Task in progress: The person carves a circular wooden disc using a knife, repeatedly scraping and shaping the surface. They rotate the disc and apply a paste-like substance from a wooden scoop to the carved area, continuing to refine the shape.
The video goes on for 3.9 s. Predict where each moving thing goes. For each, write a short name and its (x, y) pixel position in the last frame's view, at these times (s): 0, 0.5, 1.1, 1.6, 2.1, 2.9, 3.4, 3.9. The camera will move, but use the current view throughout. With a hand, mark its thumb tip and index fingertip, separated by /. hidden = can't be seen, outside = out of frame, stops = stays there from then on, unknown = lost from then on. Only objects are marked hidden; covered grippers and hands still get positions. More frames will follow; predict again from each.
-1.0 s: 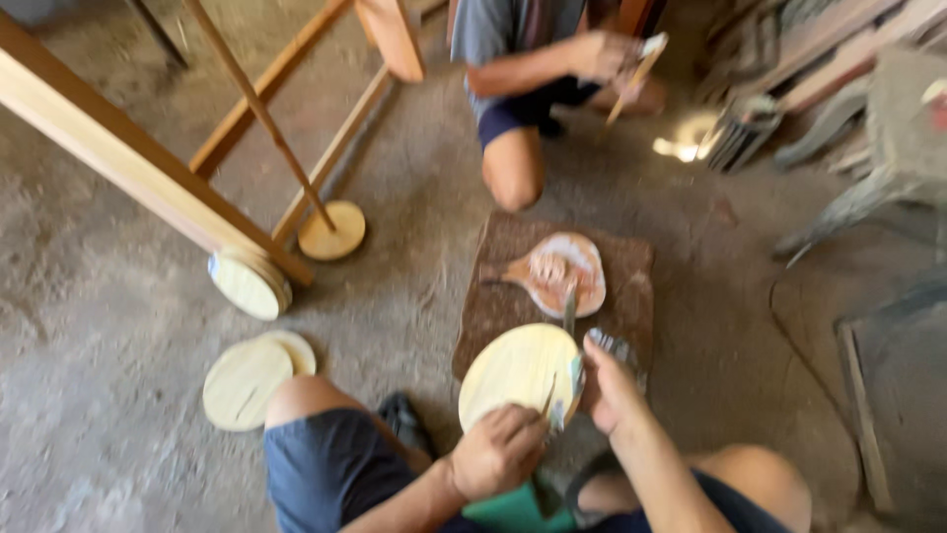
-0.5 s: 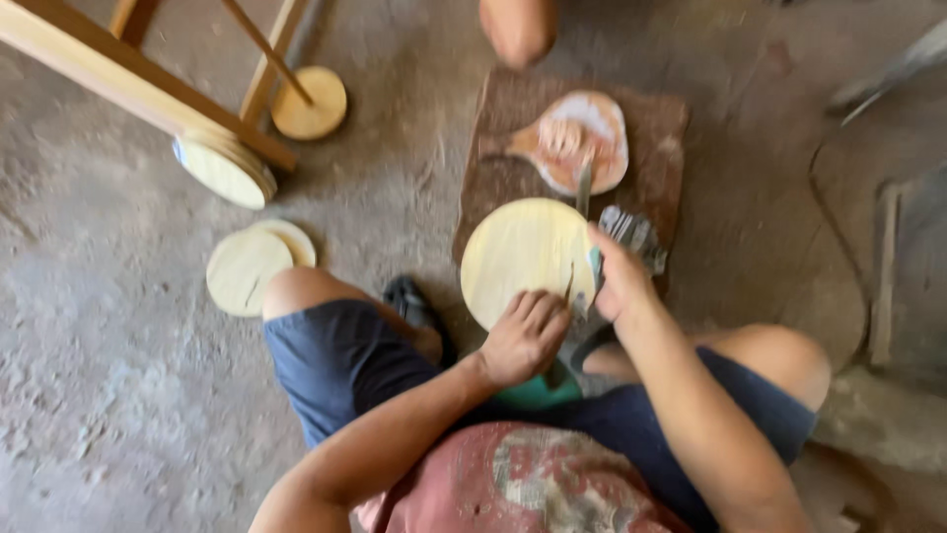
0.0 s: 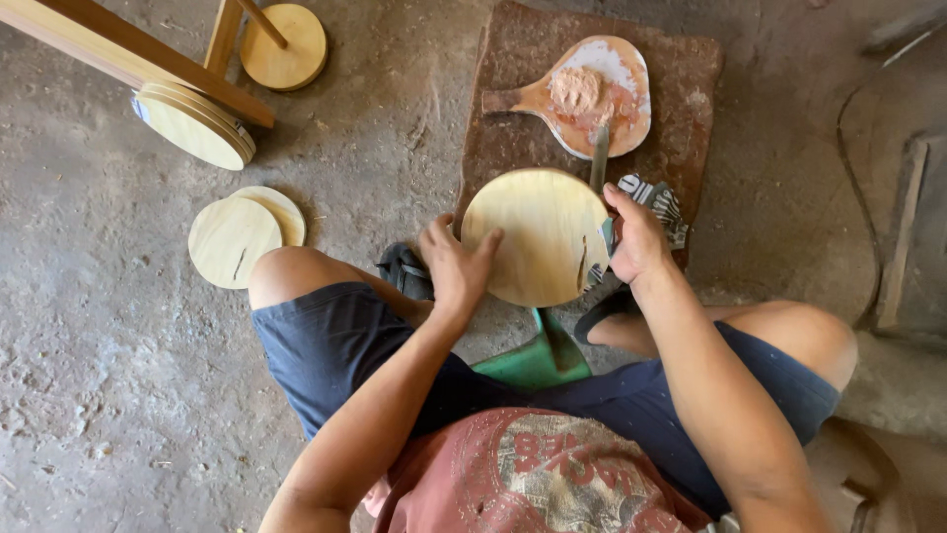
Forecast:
round wooden disc with crack and tape patches: (536, 237) (520, 224) (519, 205) (509, 215) stops
metal knife: (599, 160) (599, 160) (599, 160) (611, 177) (622, 169) (669, 143) (627, 122) (624, 122)
left hand: (495, 237)/(455, 218) (456, 241)/(471, 248) (445, 229)/(453, 232) (463, 249)/(469, 260) (578, 368)/(574, 315) (613, 324)/(618, 277) (512, 148)/(505, 109) (508, 131)/(482, 102)
right hand: (611, 191)/(594, 197) (624, 144)/(577, 156) (591, 166)/(597, 146) (602, 171)/(627, 167) (611, 158)/(617, 162) (663, 172)/(663, 156) (640, 157)/(634, 136) (644, 149)/(636, 138)

